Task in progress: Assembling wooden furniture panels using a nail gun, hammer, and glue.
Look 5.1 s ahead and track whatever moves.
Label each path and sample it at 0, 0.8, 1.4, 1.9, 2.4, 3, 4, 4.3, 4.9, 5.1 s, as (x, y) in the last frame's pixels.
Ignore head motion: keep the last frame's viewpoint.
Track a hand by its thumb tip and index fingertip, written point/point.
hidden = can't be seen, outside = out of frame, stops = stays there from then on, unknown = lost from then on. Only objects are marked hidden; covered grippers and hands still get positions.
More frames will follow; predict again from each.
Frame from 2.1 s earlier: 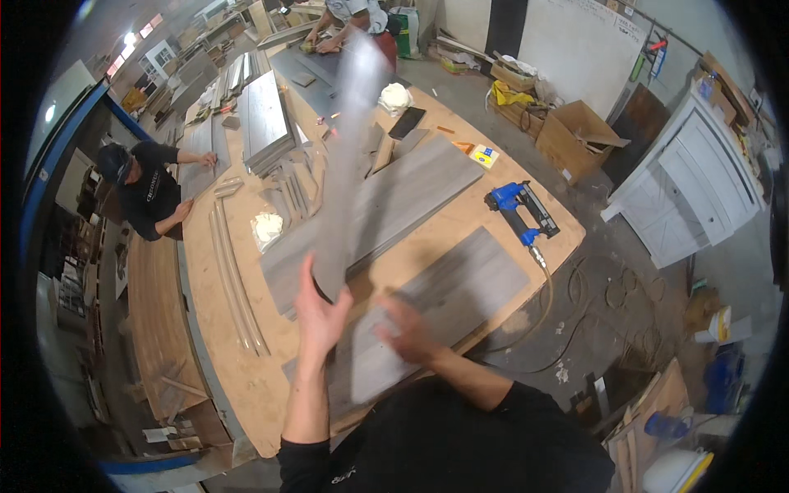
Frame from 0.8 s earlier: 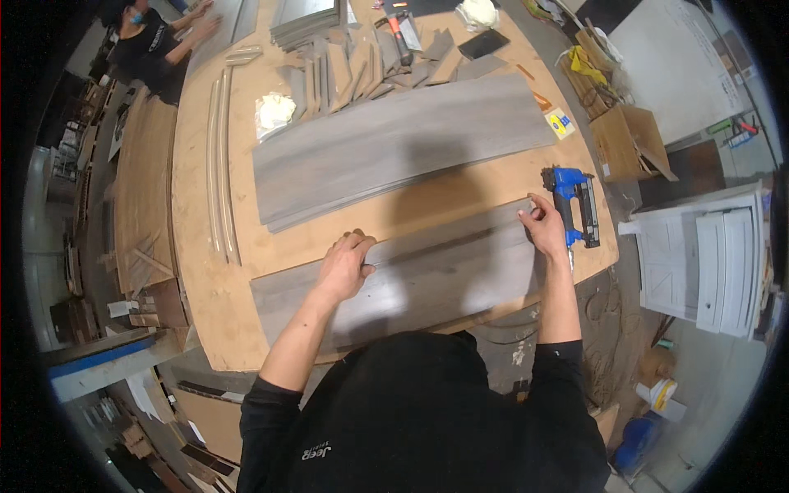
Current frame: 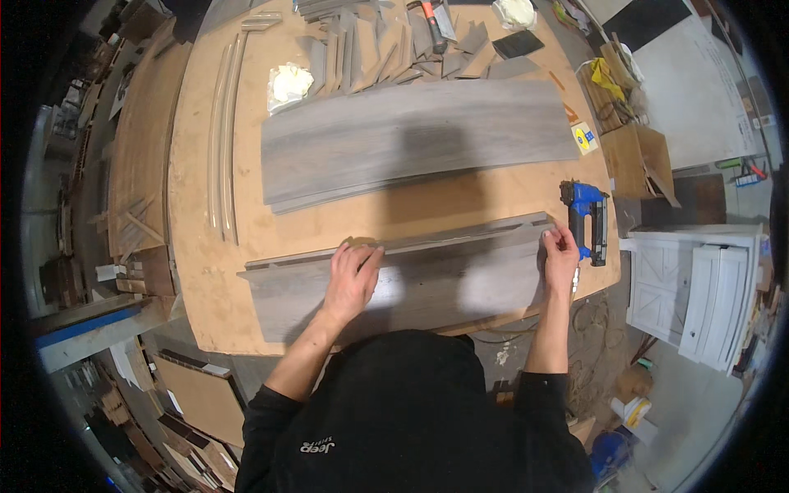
long grey mitred trim strip: (404, 250) (401, 247) (399, 263) (403, 262) (404, 277) (391, 290) (310, 302) stops
white glue squeeze bag: (290, 84) (290, 84) (290, 84) (290, 84) (290, 84) (290, 84) (305, 61) (289, 80) (279, 214) (257, 167)
left hand: (373, 271)/(381, 249) (384, 262)/(384, 237) (384, 275)/(390, 255) (392, 271)/(393, 247) (389, 290)/(389, 287) (336, 314)/(327, 278) (302, 68)/(299, 65) (283, 92)/(281, 92) (188, 221)/(179, 216) (191, 213)/(184, 213)
right hand: (546, 233)/(553, 221) (546, 218)/(550, 209) (558, 239)/(563, 229) (559, 232)/(564, 224) (564, 253)/(563, 250) (547, 263)/(552, 255) (480, 369)/(491, 362) (429, 285)/(467, 252) (284, 191)/(268, 194) (260, 157)/(249, 151)

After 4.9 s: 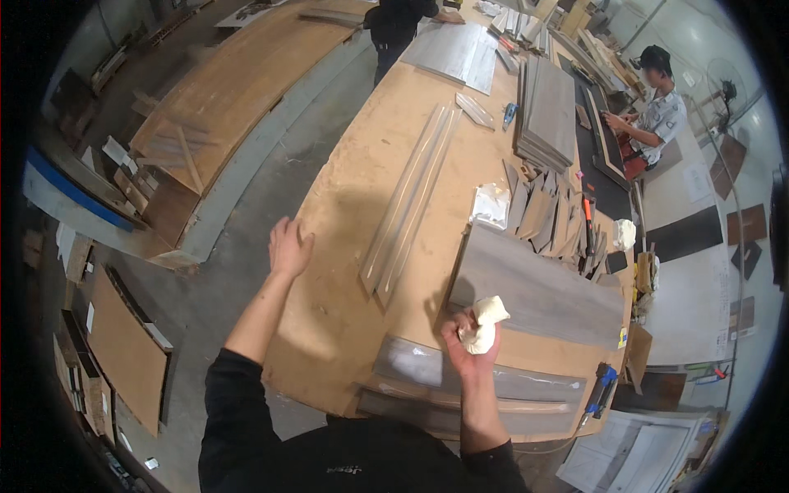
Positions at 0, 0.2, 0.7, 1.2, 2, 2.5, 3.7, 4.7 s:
white glue squeeze bag: (483, 324) (482, 275) (473, 184) (472, 150) (476, 152) (474, 164) (442, 261) (471, 198)
right hand: (494, 309)/(477, 302) (490, 270)/(475, 253) (484, 166)/(470, 169) (475, 138)/(475, 138) (472, 142)/(476, 141) (472, 154)/(474, 153) (441, 253)/(442, 252) (471, 185)/(464, 172)

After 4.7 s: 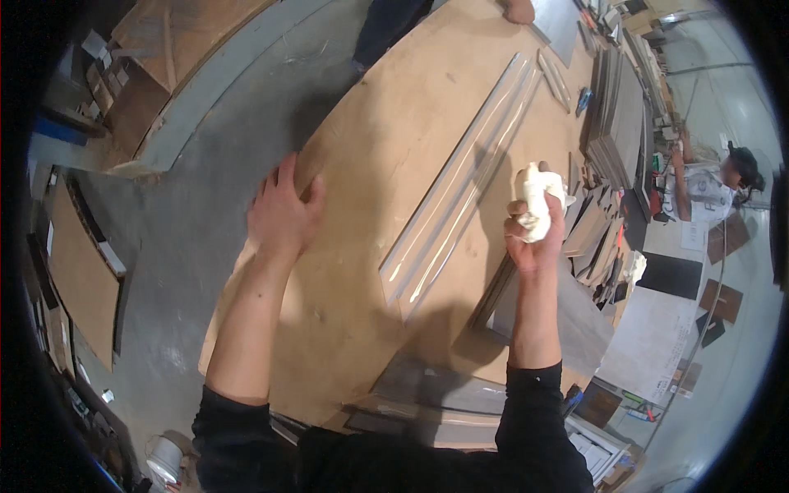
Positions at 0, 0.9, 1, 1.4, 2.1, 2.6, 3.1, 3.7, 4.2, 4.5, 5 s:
white glue squeeze bag: (536, 201) (444, 227) (450, 216) (475, 175) (514, 107) (533, 82) (538, 77) (539, 149) (474, 287) (484, 324) (467, 407)
left hand: (313, 183)/(286, 158) (312, 183)/(284, 160) (311, 183)/(285, 160) (309, 184)/(283, 158) (304, 188)/(283, 160) (302, 193)/(280, 168) (299, 194)/(279, 167) (306, 190)/(282, 164) (309, 182)/(283, 161) (312, 177)/(286, 152) (396, 296)/(412, 275)
right hand: (548, 189)/(539, 164) (429, 224)/(432, 222) (436, 211)/(439, 210) (466, 165)/(468, 166) (510, 96)/(511, 102) (527, 71)/(532, 77) (533, 66)/(539, 73) (552, 136)/(545, 134) (473, 274)/(473, 268) (500, 304)/(485, 297) (484, 393)/(477, 384)

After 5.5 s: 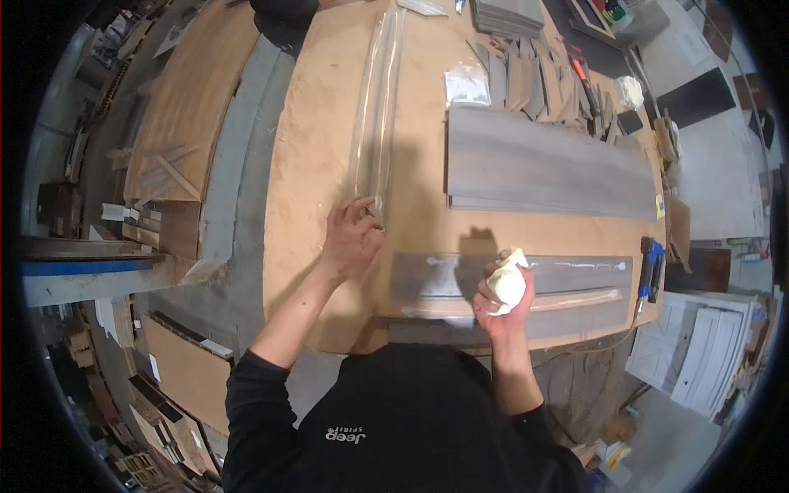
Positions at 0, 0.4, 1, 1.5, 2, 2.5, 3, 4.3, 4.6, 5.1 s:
white glue squeeze bag: (507, 282) (578, 317) (570, 353) (552, 322) (446, 303) (453, 299) (491, 308) (485, 307) (483, 306) (489, 302)
left hand: (378, 235)/(379, 222) (461, 321)/(475, 302) (438, 316)/(452, 300) (416, 319)/(421, 305) (345, 303)/(332, 279) (352, 302)/(333, 280) (455, 338)/(458, 318) (447, 337)/(458, 322) stops
right hand: (521, 264)/(506, 253) (593, 310)/(590, 291) (586, 347)/(584, 337) (569, 306)/(558, 295) (437, 301)/(443, 295) (444, 296)/(451, 291) (507, 285)/(488, 278) (495, 293)/(482, 280) (493, 290)/(479, 278) (503, 282)/(486, 271)

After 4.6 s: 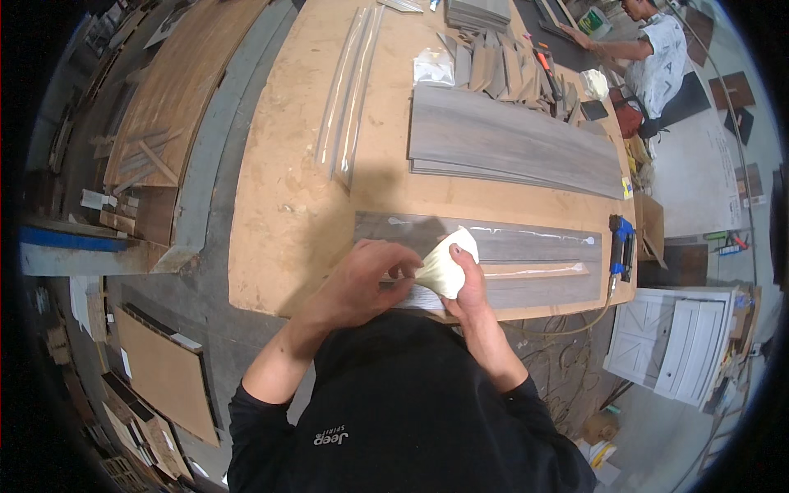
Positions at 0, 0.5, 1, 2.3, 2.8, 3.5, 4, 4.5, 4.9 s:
left hand: (407, 281)/(416, 263) (406, 275)/(414, 264) (404, 274)/(405, 272) (389, 261)/(383, 241) (400, 271)/(402, 262) (404, 282)/(407, 262) (410, 283)/(412, 269) (399, 270)/(399, 258) (315, 248)/(302, 222)

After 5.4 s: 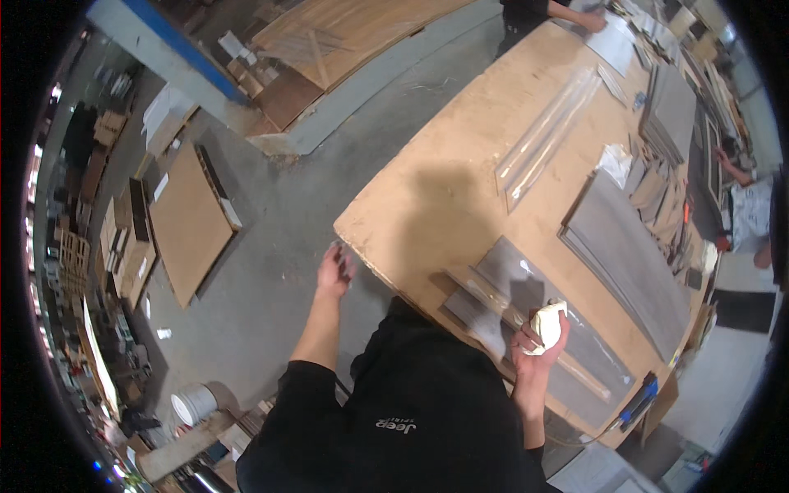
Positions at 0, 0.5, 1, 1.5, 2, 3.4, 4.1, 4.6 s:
white glue squeeze bag: (545, 327) (543, 311) (542, 307) (577, 347) (560, 335) (573, 345) (605, 383) (615, 397)
left hand: (332, 242)/(337, 240) (352, 247)/(362, 242) (368, 263)/(358, 254) (360, 272)/(358, 262) (393, 285)/(386, 273) (436, 325)/(420, 309) (427, 318)/(432, 309) (431, 322)/(431, 317)
right hand: (564, 311)/(549, 304) (558, 291)/(544, 284) (557, 287)/(543, 278) (595, 332)/(585, 319) (563, 323)/(562, 320) (572, 337)/(575, 335) (607, 377)/(608, 376) (619, 391)/(620, 391)

